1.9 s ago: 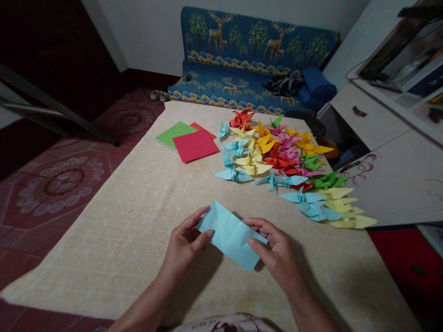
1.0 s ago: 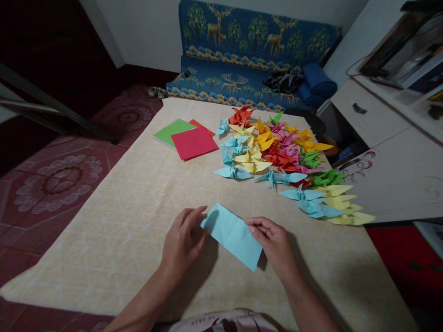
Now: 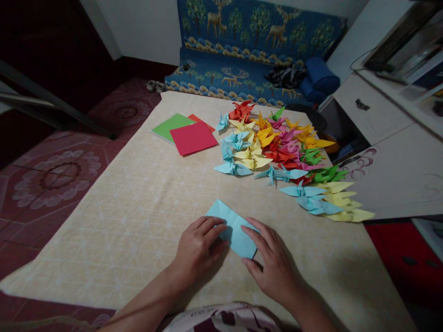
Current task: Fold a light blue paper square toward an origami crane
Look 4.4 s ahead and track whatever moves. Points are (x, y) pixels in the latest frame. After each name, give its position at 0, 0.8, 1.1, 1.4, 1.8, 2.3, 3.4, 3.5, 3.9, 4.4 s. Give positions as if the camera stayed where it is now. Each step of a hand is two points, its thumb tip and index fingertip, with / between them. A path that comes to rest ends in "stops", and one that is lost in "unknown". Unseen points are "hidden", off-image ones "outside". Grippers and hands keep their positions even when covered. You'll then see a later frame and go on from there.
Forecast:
light blue origami paper: (233, 230) (234, 230) (228, 225) (228, 224) (227, 224) (227, 222) (227, 223) (228, 223) (228, 223) (246, 220)
left hand: (226, 240)/(230, 229) (223, 238)/(231, 234) (222, 247)/(229, 242) (218, 251)/(227, 243) (216, 249)/(225, 244) (221, 253)/(233, 240) (227, 258)/(237, 242) (227, 258)/(236, 242) (234, 250)/(238, 242) (227, 215)/(224, 205)
right hand: (252, 255)/(243, 228) (264, 253)/(243, 232) (250, 238)/(243, 237) (245, 229)/(245, 231) (247, 228)/(249, 235) (248, 228)/(250, 235) (249, 232)/(254, 236) (254, 234)/(259, 238) (264, 238)/(267, 244) (268, 237)/(267, 214)

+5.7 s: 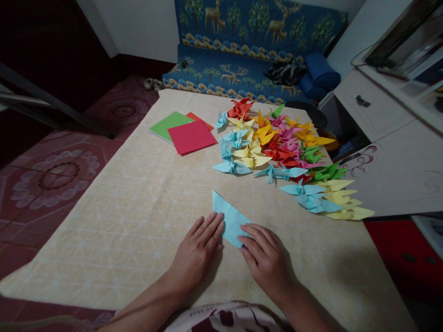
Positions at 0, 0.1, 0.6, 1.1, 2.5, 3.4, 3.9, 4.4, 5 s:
light blue origami paper: (232, 219) (231, 220) (225, 213) (224, 212) (226, 211) (234, 213) (239, 214) (224, 214) (229, 208)
left hand: (219, 242)/(228, 224) (217, 245)/(227, 228) (211, 242)/(223, 228) (211, 243)/(223, 229) (220, 239)/(227, 223) (220, 244)/(226, 230) (217, 248)/(225, 238) (207, 251)/(219, 244) (229, 229)/(214, 198)
right hand: (246, 246)/(238, 240) (247, 245)/(238, 243) (240, 215)/(237, 218) (236, 209)/(235, 212) (235, 246)/(248, 207) (189, 216)/(193, 182) (188, 212)/(194, 182) (210, 178)/(208, 177) (221, 189)/(227, 189)

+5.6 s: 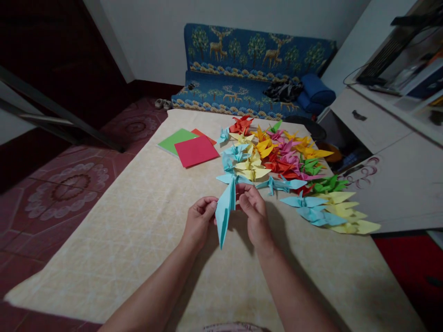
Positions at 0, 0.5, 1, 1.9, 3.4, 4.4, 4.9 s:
light blue origami paper: (225, 209) (222, 212) (225, 211) (221, 210) (241, 220) (239, 219) (236, 219)
left hand: (219, 202)/(219, 203) (219, 202)/(218, 203) (218, 201)/(219, 204) (216, 200)/(215, 202) (241, 232)/(239, 203) (241, 230)/(239, 217) (233, 231)/(230, 228)
right hand: (241, 194)/(237, 188) (226, 204)/(229, 190) (230, 206)/(233, 190) (225, 210)/(230, 184) (236, 215)/(234, 190) (233, 214)/(231, 196) (236, 209)/(231, 204)

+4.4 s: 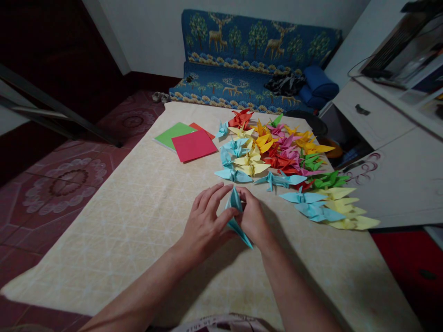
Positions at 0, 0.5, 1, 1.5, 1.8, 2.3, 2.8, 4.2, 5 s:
light blue origami paper: (236, 214) (234, 214) (225, 206) (224, 197) (226, 203) (223, 209) (225, 214) (207, 194) (208, 193)
left hand: (238, 226)/(236, 212) (230, 226)/(228, 223) (227, 216)/(223, 214) (220, 210)/(218, 211) (217, 217)/(222, 216) (217, 218)/(222, 210) (217, 219)/(220, 216) (208, 195)/(214, 200) (216, 206)/(217, 204)
right hand: (231, 209)/(229, 191) (233, 204)/(229, 199) (232, 204)/(233, 208) (229, 206)/(230, 183) (230, 202)/(231, 190) (231, 205)/(228, 202) (232, 209)/(224, 204) (219, 206)/(224, 196) (225, 201)/(226, 202)

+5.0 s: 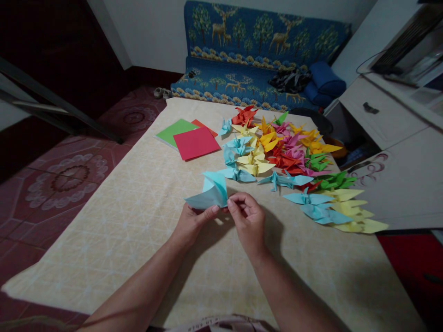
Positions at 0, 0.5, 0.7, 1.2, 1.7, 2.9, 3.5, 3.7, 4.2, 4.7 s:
light blue origami paper: (211, 193) (216, 191) (215, 192) (210, 195) (213, 198) (218, 201) (223, 200) (225, 201) (224, 202) (227, 194)
left hand: (219, 207)/(220, 204) (219, 208)/(220, 204) (222, 211)/(226, 206) (215, 203)/(212, 212) (217, 205)/(212, 210) (213, 201)/(210, 189) (220, 205)/(220, 205) (217, 201)/(214, 192) (206, 193)/(214, 195) (216, 204)/(213, 189)
right hand: (229, 202)/(230, 202) (230, 198)/(229, 200) (230, 199)/(230, 201) (223, 208)/(222, 207) (221, 208)/(223, 208) (226, 203)/(228, 213) (230, 199)/(240, 190) (232, 199)/(242, 188) (237, 197)/(239, 192) (235, 197)/(242, 183)

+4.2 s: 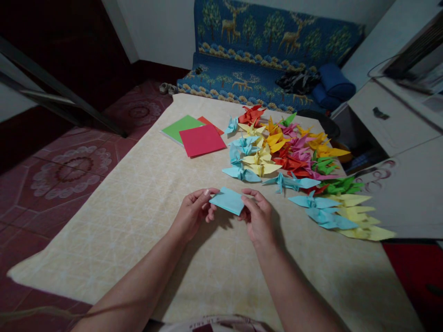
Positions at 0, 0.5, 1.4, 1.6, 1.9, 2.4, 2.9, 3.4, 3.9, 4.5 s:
light blue origami paper: (229, 201) (233, 193) (228, 200) (226, 205) (225, 207) (231, 206) (230, 203) (224, 191) (225, 191) (227, 198)
left hand: (213, 191)/(220, 193) (222, 202)/(219, 187) (227, 206)/(219, 210) (224, 200)/(215, 211) (217, 195)/(210, 215) (230, 216)/(223, 206) (221, 198)/(221, 193) (216, 194)/(218, 193) (217, 194)/(219, 194) (219, 199)/(223, 199)
right hand: (243, 196)/(245, 191) (241, 196)/(248, 183) (229, 204)/(233, 196) (225, 207)/(226, 202) (224, 208)/(224, 206) (236, 199)/(238, 204) (240, 195)/(242, 192) (239, 203)/(236, 192) (238, 202)/(235, 193) (234, 203)/(231, 201)

